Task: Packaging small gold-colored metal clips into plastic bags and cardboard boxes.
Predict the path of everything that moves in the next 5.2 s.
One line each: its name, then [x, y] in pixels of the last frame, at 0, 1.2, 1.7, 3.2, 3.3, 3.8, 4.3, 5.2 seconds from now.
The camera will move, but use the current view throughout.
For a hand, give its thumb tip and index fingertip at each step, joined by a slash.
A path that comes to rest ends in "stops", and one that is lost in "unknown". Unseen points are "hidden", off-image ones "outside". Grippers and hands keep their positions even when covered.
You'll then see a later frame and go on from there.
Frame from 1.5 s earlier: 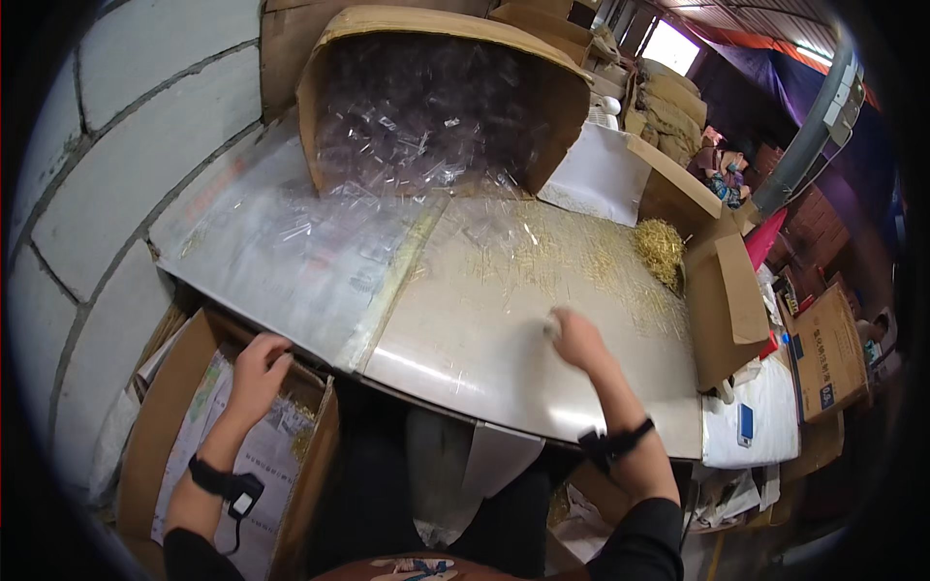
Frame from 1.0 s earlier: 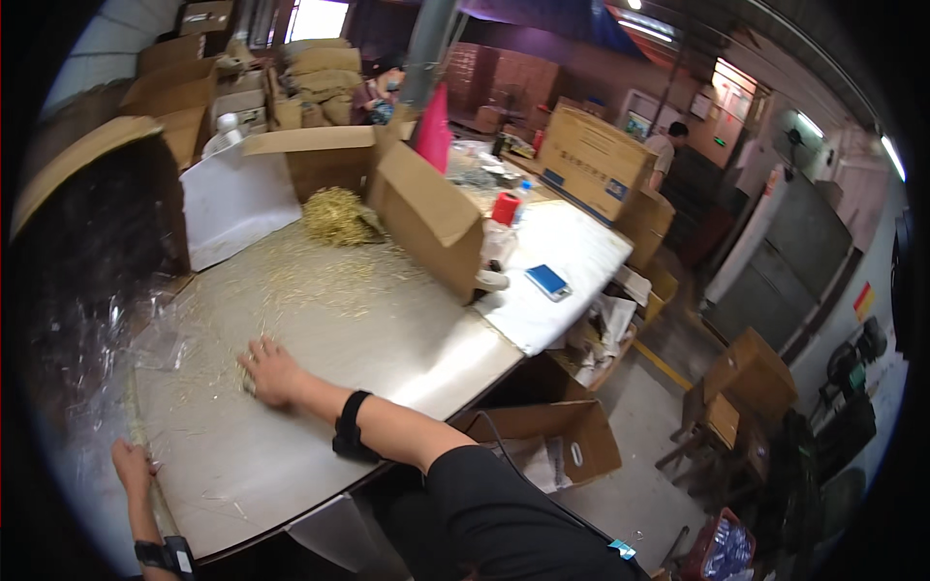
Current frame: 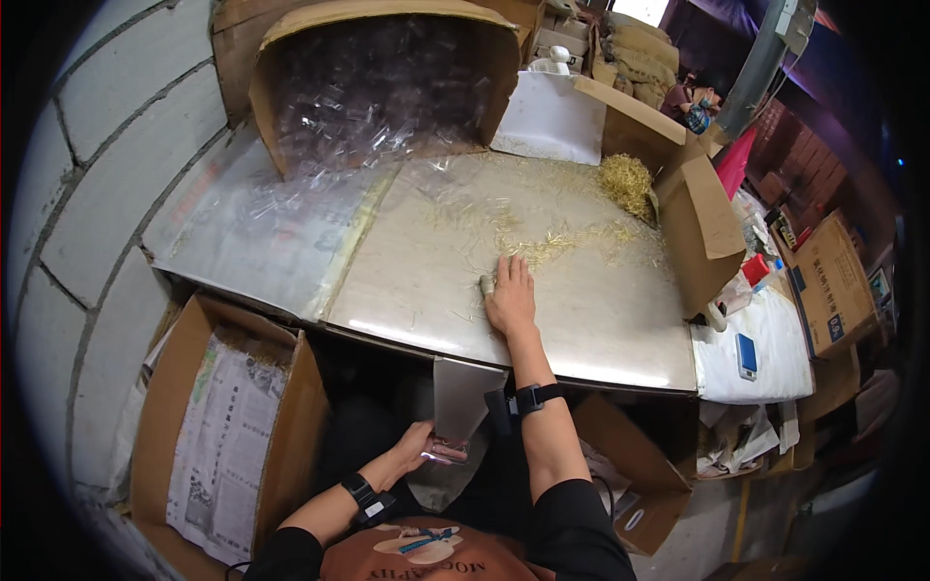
small clear plastic tray: [445, 449] [446, 451] [451, 450] [449, 438] [443, 437] [423, 426] [396, 442] [436, 451]
left hand: [439, 421]/[456, 427] [438, 425]/[454, 429] [437, 420]/[454, 427] [435, 413]/[453, 415] [430, 414]/[448, 416] [419, 415]/[426, 406] [379, 415]/[400, 427] [428, 420]/[442, 430]
right hand: [484, 277]/[503, 255] [483, 345]/[509, 315] [423, 347]/[412, 324] [471, 458]/[475, 419] [461, 463]/[456, 427] [444, 457]/[437, 423] [470, 278]/[479, 251] [453, 322]/[460, 296]

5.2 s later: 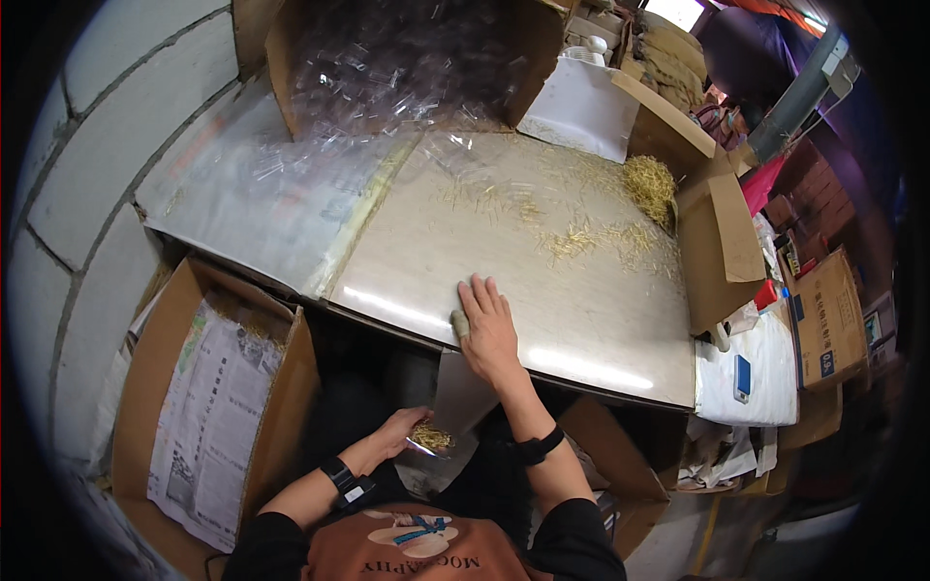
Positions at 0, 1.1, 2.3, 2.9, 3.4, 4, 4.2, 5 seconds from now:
small clear plastic tray: [429, 439] [433, 446] [439, 443] [426, 452] [432, 427] [402, 390] [347, 365] [258, 360]
left hand: [423, 406]/[437, 418] [430, 418]/[440, 429] [433, 413]/[444, 421] [419, 424]/[437, 440] [431, 408]/[446, 410] [372, 364]/[398, 375] [305, 334]/[333, 349] [254, 359]/[254, 357]
right hand: [466, 311]/[475, 283] [450, 272]/[432, 249] [494, 350]/[478, 318] [491, 456]/[483, 436] [457, 462]/[449, 432] [466, 437]/[469, 400] [457, 437]/[453, 407] [441, 435]/[429, 412]

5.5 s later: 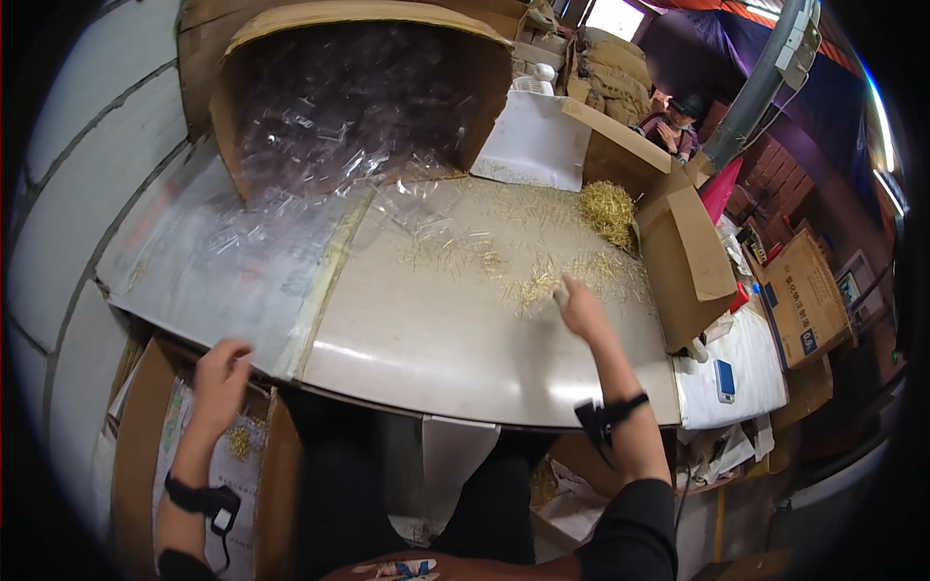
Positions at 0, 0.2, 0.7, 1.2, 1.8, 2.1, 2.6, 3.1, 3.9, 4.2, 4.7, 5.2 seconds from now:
small clear plastic tray: [465, 251] [465, 251] [487, 257] [422, 352] [414, 469] [426, 479] [377, 497] [419, 495] [423, 490] [420, 496] [421, 509] [428, 493]
left hand: [252, 366]/[253, 354] [413, 269]/[410, 268] [467, 244]/[463, 238] [403, 343]/[403, 330] [397, 437]/[411, 436] [408, 446]/[424, 449] [368, 482]/[375, 480] [405, 466]/[420, 474] [401, 463]/[426, 468] [403, 466]/[427, 471] [403, 481]/[421, 485] [408, 475]/[426, 468]
right hand: [553, 300]/[559, 285] [521, 288]/[538, 275] [517, 342]/[515, 309] [489, 338]/[501, 310] [448, 441]/[446, 431] [466, 446]/[463, 438] [514, 352]/[533, 324] [500, 322]/[512, 300] [477, 492]/[461, 476] [450, 511]/[429, 488] [454, 512]/[443, 492] [429, 524]/[427, 489]

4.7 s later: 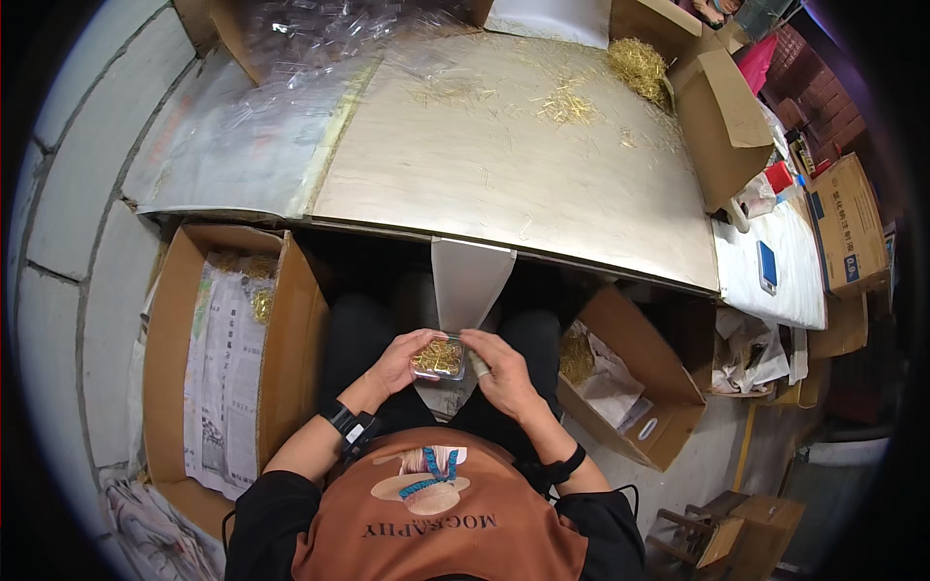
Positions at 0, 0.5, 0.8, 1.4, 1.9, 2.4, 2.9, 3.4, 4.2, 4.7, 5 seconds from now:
small clear plastic tray: [439, 357] [441, 331] [437, 327] [434, 327] [414, 320] [412, 342] [429, 332] [463, 313] [438, 317] [434, 337] [418, 338]
left hand: [426, 329]/[445, 335] [423, 312]/[444, 307] [419, 305]/[438, 302] [431, 336]/[443, 303] [409, 334]/[413, 303] [415, 332]/[418, 324] [416, 307]/[438, 308] [451, 298]/[466, 283] [436, 310]/[453, 297] [412, 308]/[437, 311] [420, 326]/[424, 314]
right hand: [473, 363]/[462, 337] [442, 370]/[440, 327] [448, 370]/[434, 328] [456, 369]/[441, 324] [473, 220]/[507, 184] [499, 189]/[486, 159] [461, 350]/[450, 313] [464, 362]/[480, 318] [457, 370]/[461, 344] [486, 357]/[478, 326] [471, 348]/[467, 321]

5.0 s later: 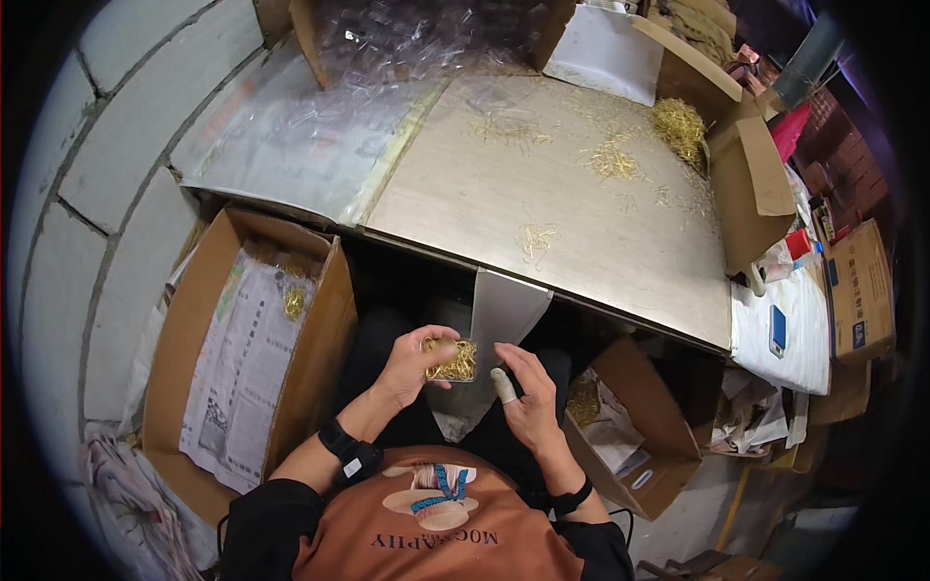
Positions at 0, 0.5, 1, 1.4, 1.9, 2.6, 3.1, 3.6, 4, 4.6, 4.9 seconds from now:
small clear plastic tray: [449, 359] [419, 369] [483, 375] [472, 385] [485, 362] [496, 374] [428, 302] [253, 285] [272, 293] stops
left hand: [453, 348]/[457, 338] [414, 347]/[428, 353] [478, 346]/[493, 351] [464, 349]/[482, 365] [473, 333]/[492, 342] [483, 328]/[508, 350] [412, 269]/[431, 274] [243, 280]/[251, 277] [251, 289]/[250, 285] [238, 286]/[238, 285] [330, 187]/[327, 182]
right hand: [500, 375]/[501, 349] [549, 335]/[552, 309] [509, 277]/[513, 248] [543, 379]/[540, 359] [520, 380]/[523, 358] [509, 343]/[506, 338] [534, 342]/[533, 329] [499, 339]/[491, 326] [485, 341]/[478, 328] [513, 337]/[500, 315] [581, 191]/[580, 189]

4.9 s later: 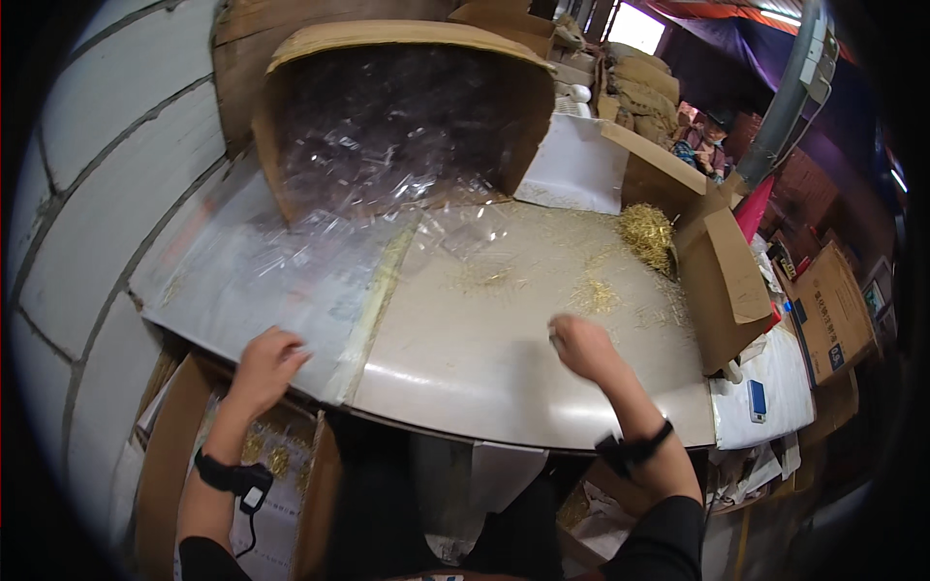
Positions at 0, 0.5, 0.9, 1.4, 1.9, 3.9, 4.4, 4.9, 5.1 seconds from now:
small clear plastic tray: [464, 241] [484, 287] [471, 358] [422, 481] [450, 522] [490, 527] [470, 513] [451, 529] [446, 529]
left hand: [301, 356]/[296, 349] [468, 270]/[454, 269] [452, 349]/[448, 339] [395, 458]/[411, 452] [439, 494]/[453, 502] [484, 499]/[493, 494] [454, 488]/[466, 487] [433, 528]/[446, 514] [436, 529]/[445, 514]
right hand: [561, 337]/[559, 333] [576, 341]/[572, 319] [571, 400]/[567, 373] [524, 374]/[540, 341] [529, 393]/[543, 365] [483, 531]/[490, 499] [486, 509]/[482, 488] [513, 338]/[518, 309] [539, 374]/[539, 349]

